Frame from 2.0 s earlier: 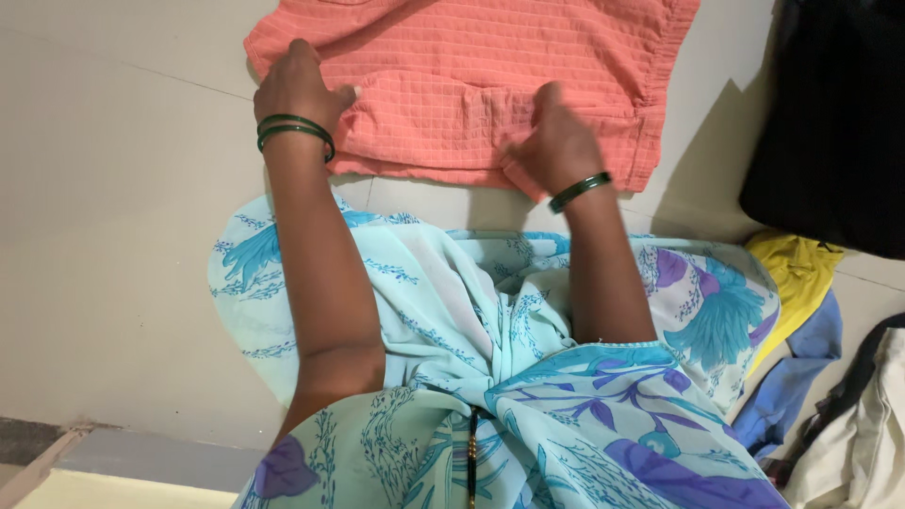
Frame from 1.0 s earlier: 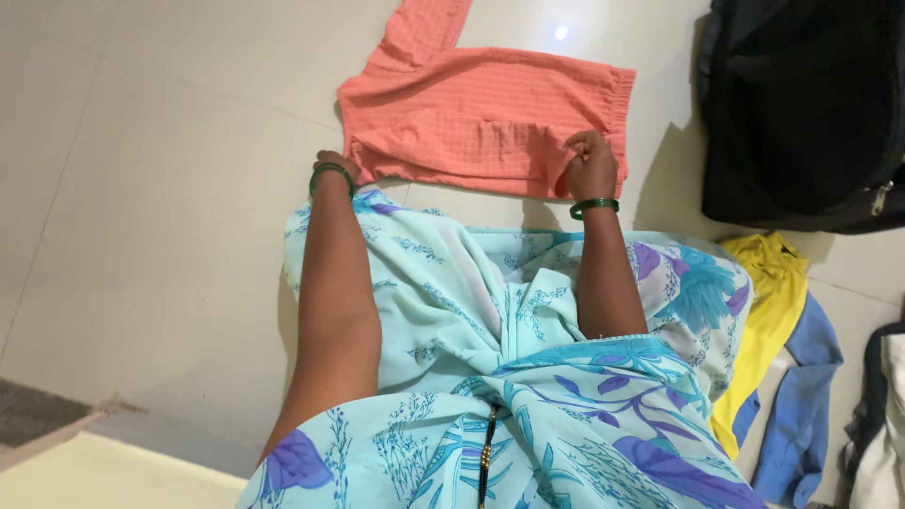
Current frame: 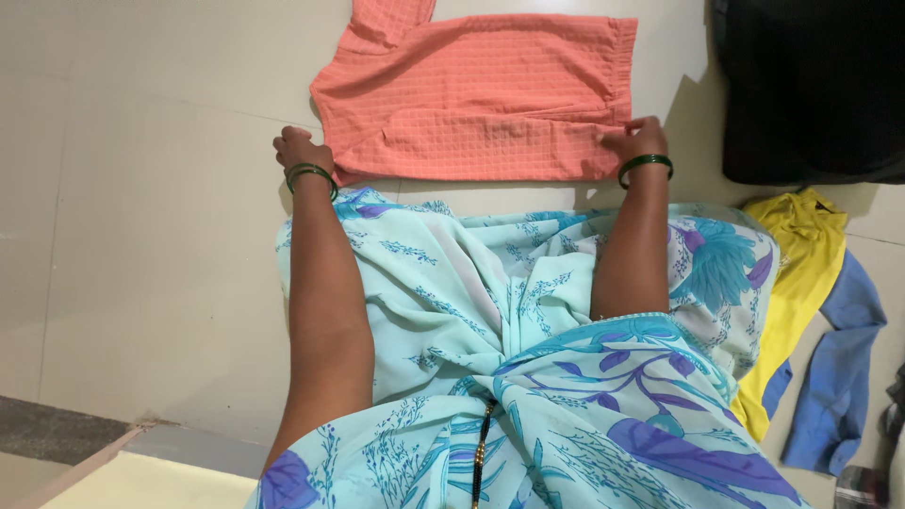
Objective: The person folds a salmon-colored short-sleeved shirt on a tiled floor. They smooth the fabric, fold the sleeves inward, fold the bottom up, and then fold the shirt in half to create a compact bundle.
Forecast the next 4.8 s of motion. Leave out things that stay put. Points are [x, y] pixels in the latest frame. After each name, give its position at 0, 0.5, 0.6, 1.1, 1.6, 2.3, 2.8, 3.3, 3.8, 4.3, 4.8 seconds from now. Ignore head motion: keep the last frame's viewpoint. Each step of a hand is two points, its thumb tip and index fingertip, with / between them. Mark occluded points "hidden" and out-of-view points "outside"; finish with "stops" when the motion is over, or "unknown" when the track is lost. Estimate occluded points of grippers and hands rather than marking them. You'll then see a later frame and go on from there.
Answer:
salmon-colored shirt: [478, 96] [486, 118] [486, 117] [480, 105] [476, 93] [474, 97] [471, 100] [473, 96] [474, 101] [488, 107] [489, 99]
left hand: [321, 155]/[303, 138] [376, 180]/[371, 175] [374, 179]/[368, 176] [395, 151]/[389, 145] [452, 170]/[434, 149] [422, 149]/[414, 124] [426, 162]/[414, 123] [445, 175]/[447, 154] [441, 177]/[432, 145] [439, 173]/[440, 144] [339, 111]/[307, 108]
right hand: [604, 139]/[629, 133] [627, 137]/[636, 134] [624, 140]/[633, 134] [558, 130]/[595, 99] [523, 134]/[569, 109] [612, 134]/[648, 123] [614, 140]/[644, 127] [494, 183]/[523, 134] [524, 162]/[560, 132] [576, 148]/[603, 122] [585, 133]/[598, 130]

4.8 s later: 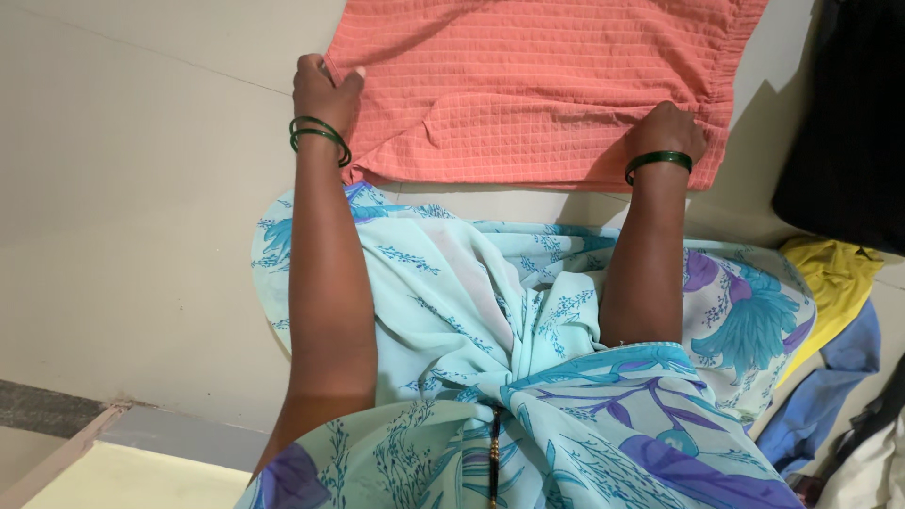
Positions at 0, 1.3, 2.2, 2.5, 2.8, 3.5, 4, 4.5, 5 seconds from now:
salmon-colored shirt: [537, 81] [537, 82] [505, 79] [463, 70] [505, 93] [528, 96] stops
left hand: [357, 75]/[318, 64] [361, 28]/[345, 35] [475, 145]/[432, 86] [442, 135]/[399, 82] [465, 149]/[438, 118] [459, 113]/[446, 47] [495, 150]/[485, 66] [476, 109]/[452, 47] [461, 88]/[435, 28]
right hand: [639, 132]/[654, 130] [646, 112]/[680, 101] [553, 144]/[616, 84] [537, 151]/[599, 92] [624, 135]/[645, 129] [503, 152]/[529, 88] [521, 138]/[537, 75] [532, 118]/[570, 64] [545, 106]/[592, 48]

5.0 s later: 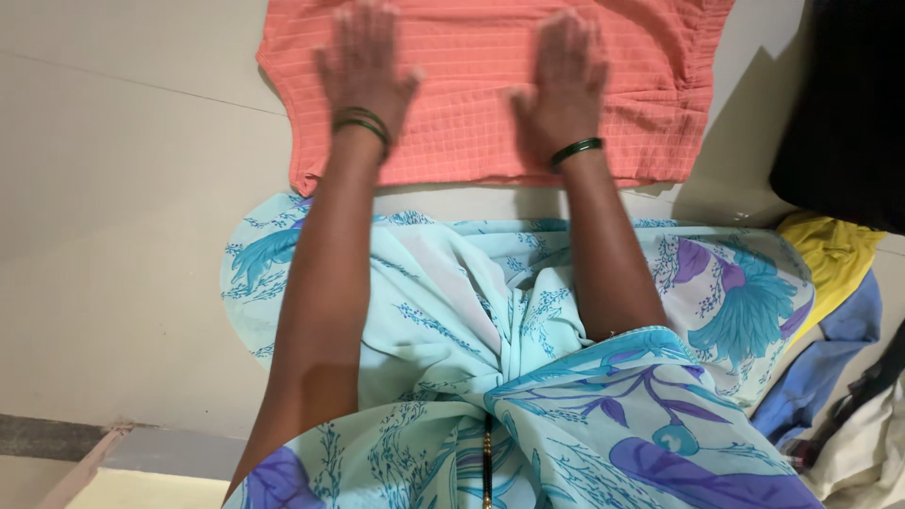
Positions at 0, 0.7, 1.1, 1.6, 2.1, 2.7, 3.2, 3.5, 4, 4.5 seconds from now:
left hand: [423, 75]/[389, 12] [436, 79]/[389, 22] [404, 63]/[351, 10] [423, 87]/[361, 14] [396, 66]/[324, 2] [415, 70]/outside [456, 143]/[429, 24] [460, 162]/[462, 43] [459, 164]/[464, 42] [453, 168]/[462, 39]
right hand: [514, 88]/[558, 22] [528, 87]/[578, 31] [539, 77]/[597, 23] [500, 121]/[569, 35] [468, 152]/[511, 50] [468, 153]/[510, 50] [465, 153]/[506, 46] [514, 112]/[568, 19] [546, 87]/[619, 9] [509, 115]/[578, 21]

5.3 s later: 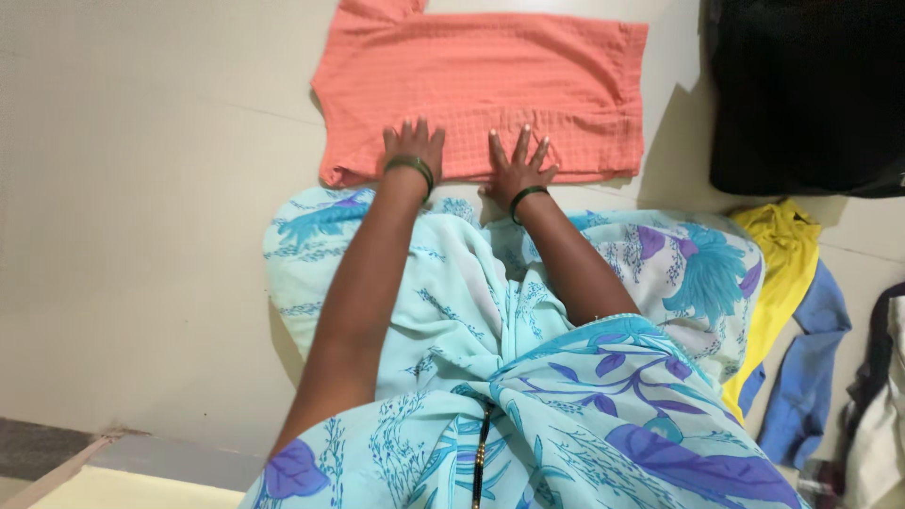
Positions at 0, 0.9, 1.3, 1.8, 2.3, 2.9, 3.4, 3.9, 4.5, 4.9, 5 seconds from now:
salmon-colored shirt: [481, 96] [481, 96] [481, 96] [481, 96] [481, 96] [481, 96] [481, 96] [465, 87] [469, 96] [483, 103] [480, 104]
left hand: [430, 158]/[438, 132] [428, 203]/[427, 165] [438, 181]/[425, 142] [432, 162]/[428, 143] [416, 117]/[416, 95] [419, 152]/[395, 119] [417, 137]/[393, 94] [409, 137]/[384, 87] [397, 147]/[371, 68] [398, 156]/[373, 67] [397, 158]/[374, 68]
right hand: [482, 189]/[496, 133] [514, 187]/[500, 146] [484, 173]/[492, 121] [507, 188]/[491, 111] [508, 203]/[494, 115] [504, 212]/[496, 119] [500, 206]/[496, 110] [489, 204]/[485, 129] [391, 127]/[401, 62] [594, 68]/[641, 38] [595, 76]/[638, 44]

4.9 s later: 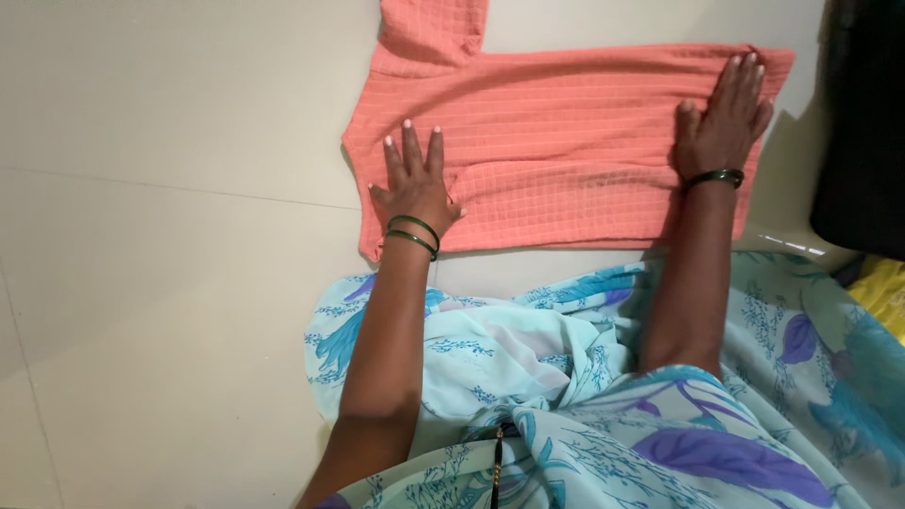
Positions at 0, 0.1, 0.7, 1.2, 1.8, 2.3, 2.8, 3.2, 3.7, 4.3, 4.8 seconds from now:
left hand: [462, 213]/[431, 128] [460, 215]/[431, 129] [461, 212]/[439, 131] [462, 208]/[440, 130] [465, 207]/[440, 131] [461, 198]/[442, 130] [458, 198]/[441, 132] [444, 186]/[441, 132] [438, 190]/[436, 135] [463, 159]/[391, 104] [404, 130]/[398, 118]
right hand: [675, 96]/[732, 54] [676, 102]/[727, 60] [675, 108]/[717, 71] [680, 105]/[718, 70] [682, 107]/[716, 75] [688, 105]/[720, 74] [688, 107]/[719, 76] [690, 105]/[727, 68] [486, 4]/outside [457, 65]/[463, 62] [739, 80]/[731, 62]

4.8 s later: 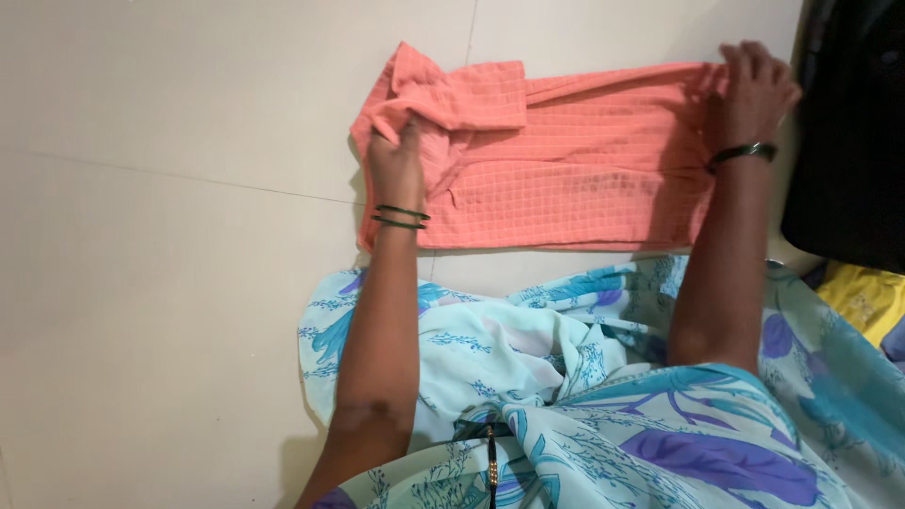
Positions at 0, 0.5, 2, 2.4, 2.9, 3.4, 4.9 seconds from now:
salmon-colored shirt: [544, 156] [541, 165] [547, 196] [553, 177] [567, 184] [530, 197] [559, 190]
left hand: [416, 121]/[408, 109] [352, 125]/[346, 110] [454, 178]/[448, 143] [438, 181]/[447, 146] [408, 141]/[424, 117] [407, 154]/[421, 147] [419, 200]/[421, 202]
right hand: [723, 88]/[716, 72] [782, 155]/[774, 153] [724, 178]/[760, 173] [738, 141]/[778, 141] [510, 188]/[523, 155] [479, 379]/[474, 372] [786, 164]/[782, 170]

